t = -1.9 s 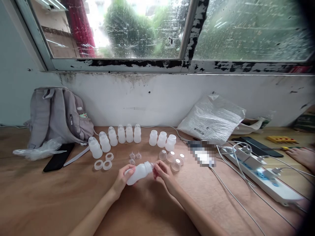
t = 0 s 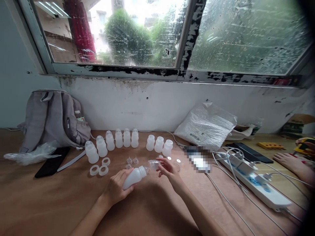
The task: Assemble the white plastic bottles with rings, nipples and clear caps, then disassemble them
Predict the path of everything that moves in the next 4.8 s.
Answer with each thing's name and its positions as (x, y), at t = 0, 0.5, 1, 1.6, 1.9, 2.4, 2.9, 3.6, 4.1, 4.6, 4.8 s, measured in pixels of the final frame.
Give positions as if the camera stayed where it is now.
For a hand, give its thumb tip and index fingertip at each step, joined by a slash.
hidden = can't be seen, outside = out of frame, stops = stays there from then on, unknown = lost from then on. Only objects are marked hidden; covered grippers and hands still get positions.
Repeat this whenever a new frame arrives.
white plastic baby bottle: (134, 177) (134, 178) (140, 194) (139, 197) (140, 193) (137, 173) (141, 142) stops
clear bottle cap: (154, 165) (149, 172) (159, 192) (153, 196) (154, 191) (150, 167) (143, 133) stops
white screw ring: (103, 170) (103, 170) (103, 170) (103, 170) (103, 170) (103, 170) (103, 170) (103, 169) (116, 173) (129, 178) (136, 179)
clear silicone nipple: (136, 161) (136, 161) (136, 161) (136, 161) (136, 161) (136, 161) (136, 161) (136, 161) (139, 167) (144, 176) (142, 182)
left hand: (133, 185)/(134, 170) (133, 187)/(135, 172) (138, 202)/(144, 184) (139, 203)/(144, 189) (138, 195)/(142, 185) (131, 179)/(130, 168) (125, 173)/(127, 166) (116, 169)/(117, 161) (128, 184)/(137, 178) (131, 180)/(131, 171) (136, 184)/(136, 172)
right hand: (159, 165)/(156, 160) (153, 172)/(151, 167) (157, 165)/(150, 178) (147, 175)/(148, 187) (150, 170)/(149, 178) (153, 164)/(151, 161) (143, 135)/(141, 132) (142, 144)/(139, 141) (140, 167)/(140, 165) (146, 179)/(143, 175) (145, 184)/(143, 180)

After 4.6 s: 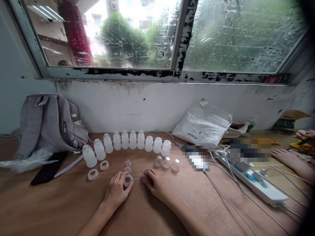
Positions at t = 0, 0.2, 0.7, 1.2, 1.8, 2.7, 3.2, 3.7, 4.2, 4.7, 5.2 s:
white plastic baby bottle: (149, 144) (149, 144) (149, 144) (149, 144) (149, 144) (149, 144) (149, 144) (149, 144) (149, 144) (149, 144) (146, 170)
white screw ring: (128, 180) (135, 181) (138, 185) (142, 189) (142, 189) (133, 182) (134, 187) (131, 188) (128, 177) (130, 181) (131, 180)
clear silicone nipple: (143, 178) (142, 184) (140, 184) (144, 189) (142, 189) (131, 181) (137, 189) (133, 189) (127, 174) (128, 179) (127, 179)
left hand: (131, 182)/(130, 173) (135, 187)/(135, 174) (138, 191)/(139, 180) (141, 196)/(141, 184) (141, 194)/(142, 187) (132, 182)/(134, 178) (132, 178)/(138, 180) (133, 178)/(134, 186) (127, 175)/(126, 173) (131, 181)/(130, 176) (129, 176)/(130, 178)
right hand: (145, 180)/(143, 177) (145, 186)/(142, 182) (142, 187)/(142, 179) (141, 187)/(143, 186) (143, 190)/(144, 187) (140, 183)/(139, 178) (140, 185)/(142, 196) (137, 190)/(141, 201) (148, 173)/(147, 173) (150, 144)/(150, 139) (146, 166)/(146, 160)

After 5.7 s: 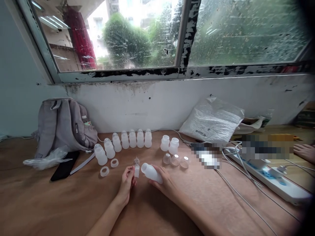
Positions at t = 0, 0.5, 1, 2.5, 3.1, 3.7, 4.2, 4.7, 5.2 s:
white plastic baby bottle: (152, 173) (153, 176) (150, 180) (154, 180) (154, 179) (153, 182) (155, 184) (156, 185) (146, 182)
white screw ring: (137, 171) (140, 175) (138, 180) (143, 174) (143, 175) (141, 177) (142, 178) (143, 179) (136, 170)
clear silicone nipple: (134, 171) hidden hidden (139, 172) (139, 174) (138, 175) (138, 176) (139, 177) (132, 166)
left hand: (134, 168)/(135, 171) (138, 170)/(137, 176) (138, 170)/(138, 182) (140, 175)/(140, 167) (141, 175)/(140, 172) (141, 174)/(143, 173) (144, 179)/(144, 176) (145, 181)/(143, 177) (143, 177)/(141, 171)
right hand: (152, 182)/(152, 168) (155, 182)/(152, 171) (157, 185)/(149, 177) (155, 175)/(153, 178) (154, 178)/(153, 176) (154, 178)/(152, 178) (154, 176)/(152, 181) (156, 175)/(150, 182) (153, 175)/(146, 179)

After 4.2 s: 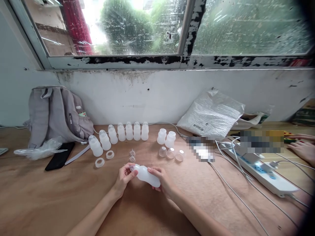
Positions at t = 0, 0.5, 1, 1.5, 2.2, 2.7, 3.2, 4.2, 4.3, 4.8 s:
white plastic baby bottle: (148, 176) (149, 177) (140, 174) (133, 170) (136, 171) (136, 172) (139, 178) (143, 181) (141, 176) (141, 161)
clear bottle cap: (162, 152) (162, 152) (162, 152) (161, 152) (160, 154) (151, 166) (153, 174) (154, 176) (153, 172) (155, 159)
white screw ring: (136, 170) (137, 171) (130, 162) (130, 158) (143, 165) (145, 167) (149, 175) (150, 178) (149, 173) (150, 159)
clear silicone nipple: (132, 168) (133, 169) (126, 158) (129, 151) (147, 162) (149, 166) hidden hidden hidden hidden
left hand: (138, 171)/(138, 168) (139, 173)/(137, 169) (137, 169)/(136, 163) (134, 167)/(132, 161) (140, 173)/(138, 163) (140, 173)/(138, 166) (143, 180)/(142, 172) (139, 178)/(143, 176) (138, 176)/(141, 169) (133, 167)/(133, 158)
right hand: (148, 168)/(147, 173) (150, 166)/(144, 174) (147, 167)/(140, 170) (165, 157)/(163, 149) (164, 153)/(164, 148) (155, 161)/(156, 162) (153, 166)/(152, 172) (154, 166)/(155, 174) (154, 164)/(155, 170) (156, 157)/(156, 152)

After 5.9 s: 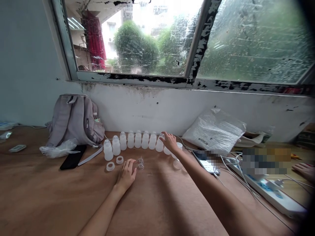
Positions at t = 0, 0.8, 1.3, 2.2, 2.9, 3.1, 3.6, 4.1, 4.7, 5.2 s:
white screw ring: (120, 160) (128, 161) (138, 169) (151, 177) (155, 181) (155, 182) (155, 183) (156, 182) (151, 180) (142, 172)
clear silicone nipple: (141, 166) (142, 166) (155, 175) (155, 178) (156, 181) (156, 182) (156, 183) (156, 182) (152, 181) (143, 172)
left hand: (134, 168)/(136, 161) (134, 170)/(136, 160) (140, 172)/(139, 169) (154, 178)/(152, 173) (158, 185)/(156, 176) (157, 186)/(155, 176) (157, 187)/(155, 177) (158, 186)/(157, 177) (153, 178)/(153, 176) (144, 169)/(143, 169)
right hand: (161, 137)/(162, 133) (144, 167)/(144, 164) (158, 174)/(158, 170) (159, 180)/(156, 176) (156, 179)/(157, 180) (156, 181)/(158, 180) (156, 181)/(158, 180) (157, 181)/(159, 180) (154, 178)/(155, 179) (161, 167)/(164, 157)

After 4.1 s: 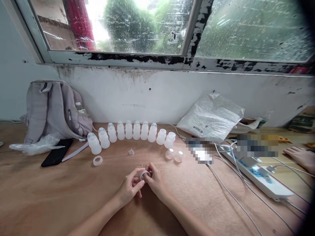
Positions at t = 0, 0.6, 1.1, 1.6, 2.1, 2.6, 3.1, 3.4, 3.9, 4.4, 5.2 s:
white plastic baby bottle: (161, 136) (161, 136) (161, 136) (159, 139) (149, 161) (140, 168) (144, 169) (142, 170) (151, 167) (150, 169) (147, 170)
white screw ring: (145, 175) (140, 174) (131, 166) (127, 161) (124, 163) (128, 165) (130, 169) (129, 169) (141, 160) (139, 163) (137, 165)
clear silicone nipple: (145, 175) (140, 175) (131, 166) (127, 161) (124, 163) hidden hidden hidden (137, 157) (135, 161) (133, 162)
left hand: (145, 180)/(146, 170) (140, 172)/(142, 169) (131, 164)/(131, 163) (125, 162)/(128, 158) (121, 159)/(127, 161) (126, 165)/(127, 161) (129, 168)/(128, 170) (127, 165)/(129, 169) (138, 161)/(139, 155) (138, 164)/(136, 156) (137, 161)/(140, 161)
right hand: (146, 174)/(147, 173) (142, 172)/(143, 173) (151, 160)/(153, 149) (159, 137)/(159, 137) (147, 160)/(148, 149) (141, 178)/(142, 166) (144, 174)/(143, 164) (143, 178)/(142, 166) (154, 162)/(152, 164) (151, 164)/(149, 165) (146, 176)/(146, 164)

